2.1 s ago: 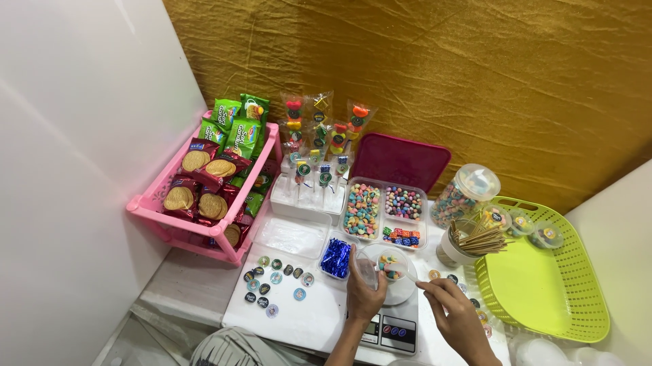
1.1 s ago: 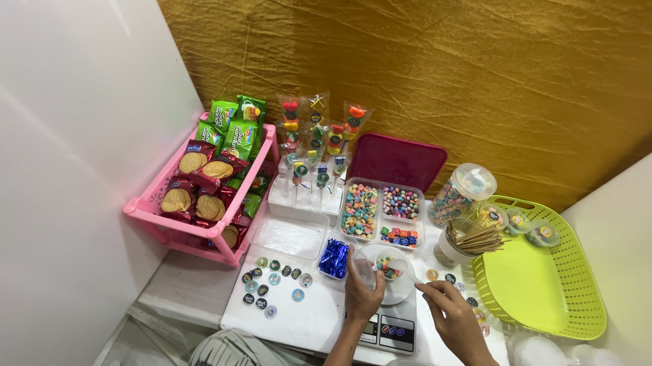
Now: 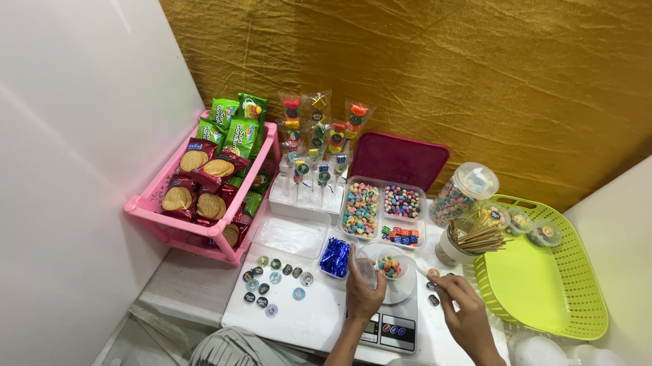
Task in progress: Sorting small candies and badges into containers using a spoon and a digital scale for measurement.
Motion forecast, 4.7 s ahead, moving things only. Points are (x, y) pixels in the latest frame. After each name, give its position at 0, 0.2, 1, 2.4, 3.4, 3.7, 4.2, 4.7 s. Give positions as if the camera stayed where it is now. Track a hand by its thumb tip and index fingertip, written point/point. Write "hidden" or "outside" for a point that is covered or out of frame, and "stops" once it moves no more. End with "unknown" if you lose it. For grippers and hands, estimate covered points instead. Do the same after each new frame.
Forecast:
clear plastic candy cup with lid: (391, 267) (391, 266) (389, 268) (402, 283) stops
small clear plastic spoon: (418, 267) (420, 254) (382, 229) (384, 237) stops
left hand: (380, 274)/(351, 245) (377, 273)/(351, 245) (376, 274)/(350, 245) (401, 300)/(400, 277) (381, 275)/(388, 263) (381, 275)/(389, 266) (388, 278)/(388, 260) (415, 302)/(387, 255)
right hand: (437, 292)/(429, 276) (440, 280)/(435, 265) (397, 239)/(391, 228) (419, 279)/(413, 283) (409, 287)/(403, 276) (409, 288)/(402, 280) (416, 283)/(408, 277) (413, 283)/(405, 278)

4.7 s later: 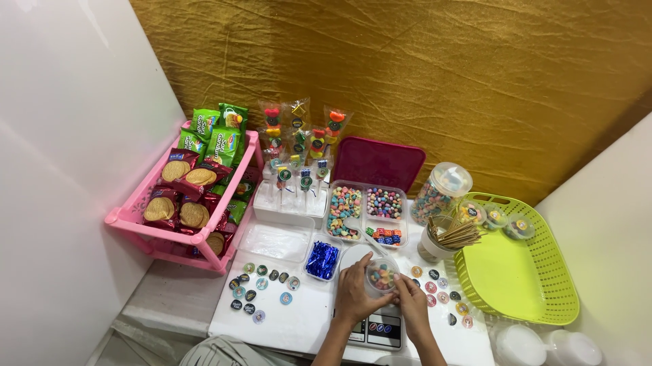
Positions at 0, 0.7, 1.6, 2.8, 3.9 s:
round orange sticker: (416, 271) (416, 271) (419, 271) hidden (383, 271)
left hand: (398, 296)/(370, 252) (402, 307)/(369, 250) (381, 280)/(365, 250) (374, 279)/(376, 263) (374, 280)/(379, 265)
right hand: (396, 279)/(389, 274) (428, 285)/(431, 277) (423, 273)/(424, 272) (387, 278)/(386, 270) (389, 280)/(387, 270)

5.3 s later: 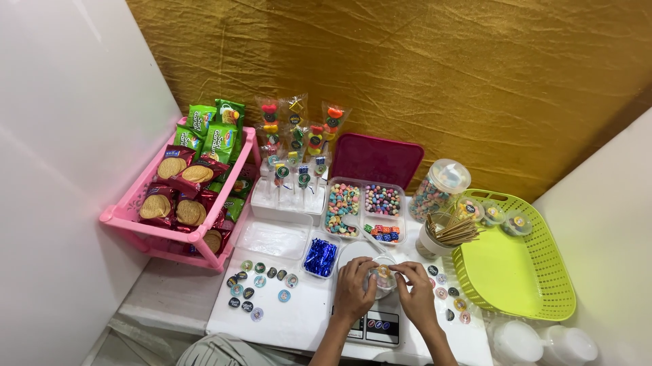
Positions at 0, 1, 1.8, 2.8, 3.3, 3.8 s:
left hand: (373, 279)/(377, 264) (374, 278)/(378, 264) (374, 277)/(372, 257) (374, 281)/(380, 262) (395, 294)/(376, 255) (393, 295)/(374, 256)
right hand: (396, 277)/(388, 269) (384, 275)/(386, 271) (399, 279)/(405, 267) (394, 287)/(397, 277) stops

